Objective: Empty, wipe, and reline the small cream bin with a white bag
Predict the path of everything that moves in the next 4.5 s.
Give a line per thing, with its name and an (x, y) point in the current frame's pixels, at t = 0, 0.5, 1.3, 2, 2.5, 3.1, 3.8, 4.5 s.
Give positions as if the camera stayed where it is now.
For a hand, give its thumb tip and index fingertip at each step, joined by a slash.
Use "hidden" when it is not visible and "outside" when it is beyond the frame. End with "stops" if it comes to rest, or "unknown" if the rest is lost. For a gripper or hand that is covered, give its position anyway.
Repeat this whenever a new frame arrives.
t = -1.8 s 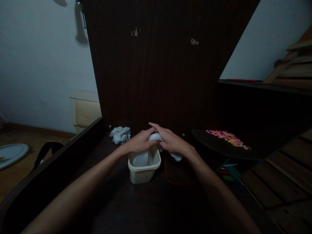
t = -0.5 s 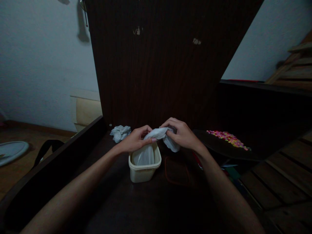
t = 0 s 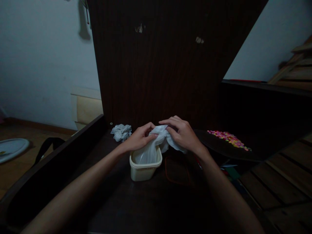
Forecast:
filled white plastic bag: (156, 142) (157, 143) (161, 140) (165, 144) (166, 143) (156, 144) stops
left hand: (158, 136)/(156, 134) (156, 137)/(156, 136) (159, 135)/(162, 126) (156, 140)/(160, 123) (155, 140)/(159, 127) (158, 143)/(162, 124) (160, 145)/(159, 129) (153, 140)/(159, 130)
right hand: (166, 127)/(158, 126) (171, 125)/(163, 121) (173, 125)/(169, 115) (169, 131)/(168, 122) (183, 124)/(185, 118) (162, 140)/(152, 118) (170, 134)/(161, 129) (173, 137)/(166, 140)

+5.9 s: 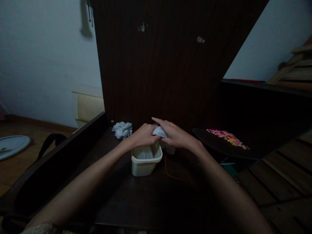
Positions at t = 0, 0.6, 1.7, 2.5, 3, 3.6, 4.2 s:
filled white plastic bag: (155, 142) (162, 153) (156, 163) (146, 164) (145, 147) (147, 144) (147, 144)
left hand: (158, 136)/(158, 138) (151, 133)/(143, 135) (163, 167)/(167, 149) (151, 180)/(153, 175) (135, 143)/(139, 145) (146, 138)/(147, 121) (151, 132)/(143, 117)
right hand: (163, 137)/(152, 120) (155, 130)/(149, 120) (154, 138)/(155, 128) (157, 145)/(156, 133) (147, 153)/(148, 134) (149, 143)/(150, 130) (154, 143)/(151, 129)

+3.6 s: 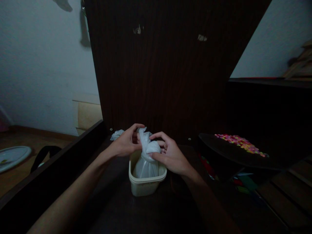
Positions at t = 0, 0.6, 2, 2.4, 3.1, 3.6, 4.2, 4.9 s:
left hand: (146, 149)/(147, 129) (152, 143)/(142, 125) (156, 157)/(157, 158) (153, 148)/(147, 149) (154, 149)/(149, 137) (150, 144)/(150, 135) (152, 152)/(158, 140) (154, 143)/(151, 133)
right hand: (150, 157)/(150, 141) (155, 155)/(152, 139) (156, 153)/(151, 140) (154, 152)/(155, 140) (155, 145)/(154, 135) (154, 145)/(153, 134) (153, 145)/(155, 141) (148, 152)/(151, 137)

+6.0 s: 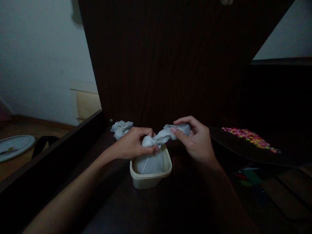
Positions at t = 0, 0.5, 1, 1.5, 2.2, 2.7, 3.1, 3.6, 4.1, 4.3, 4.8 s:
left hand: (159, 150)/(151, 146) (161, 150)/(154, 144) (162, 146)/(152, 149) (160, 152)/(154, 148) (157, 146)/(156, 142) (160, 151)/(156, 136) (157, 152)/(163, 129) (164, 142)/(163, 138) (161, 145)/(164, 139) (161, 142)/(163, 141) (159, 147)/(158, 149)
right hand: (170, 128)/(174, 125) (163, 133)/(165, 136) (167, 125)/(168, 128) (167, 140)/(165, 137) (173, 144)/(151, 126) (166, 133)/(154, 133) (175, 124)/(179, 134) (160, 136)/(166, 140) (164, 127)/(174, 129) (162, 133)/(165, 117) (178, 129)/(171, 117)

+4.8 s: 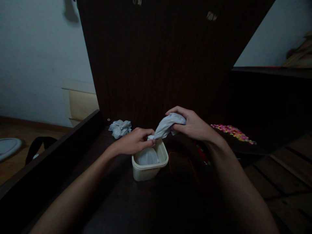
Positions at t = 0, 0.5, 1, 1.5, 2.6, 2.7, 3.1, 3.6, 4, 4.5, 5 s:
small cream bin: (149, 163) (149, 163) (149, 163) (149, 163) (149, 163) (149, 163) (149, 163) (149, 163) (149, 163) (150, 155) (149, 155)
filled white plastic bag: (155, 142) (151, 148) (153, 145) (155, 143) (158, 139) (160, 135) (178, 118) (173, 131) (170, 135) stops
left hand: (157, 142)/(156, 144) (158, 139)/(157, 136) (157, 144)/(160, 140) (160, 145)/(159, 146) (153, 139)/(153, 128) (147, 132)/(147, 124) (131, 134)/(134, 125) (128, 156)/(135, 135) (139, 182)/(134, 136) (142, 182)/(137, 141) (143, 182)/(139, 143)
right hand: (173, 126)/(167, 116) (158, 135)/(151, 129) (170, 133)/(165, 138) (174, 128)/(175, 131) (175, 114)/(180, 109) (180, 106)/(187, 102) (195, 82)/(201, 79) (180, 118)/(179, 117) (167, 144)/(170, 132) (167, 143)/(174, 132) (175, 142)/(177, 137)

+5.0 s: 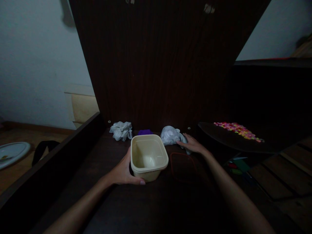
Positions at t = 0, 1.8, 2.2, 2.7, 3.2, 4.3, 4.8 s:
small cream bin: (149, 157) (146, 166) (148, 178) (148, 177) (149, 177) (148, 172) (145, 162)
purple cloth: (144, 133) (144, 133) (144, 133) (141, 134) (140, 134) (150, 133) (162, 142)
left hand: (143, 185)/(139, 145) (138, 196)/(140, 149) (135, 194)/(136, 150) (136, 192)/(136, 149) (137, 192)/(137, 149) (138, 189)/(138, 146) (139, 181)/(136, 144)
right hand: (177, 142)/(178, 136) (156, 138)/(153, 139) (146, 134)/(147, 131) (146, 131)/(149, 129) (148, 138)/(145, 136) (151, 122)/(152, 122) unknown

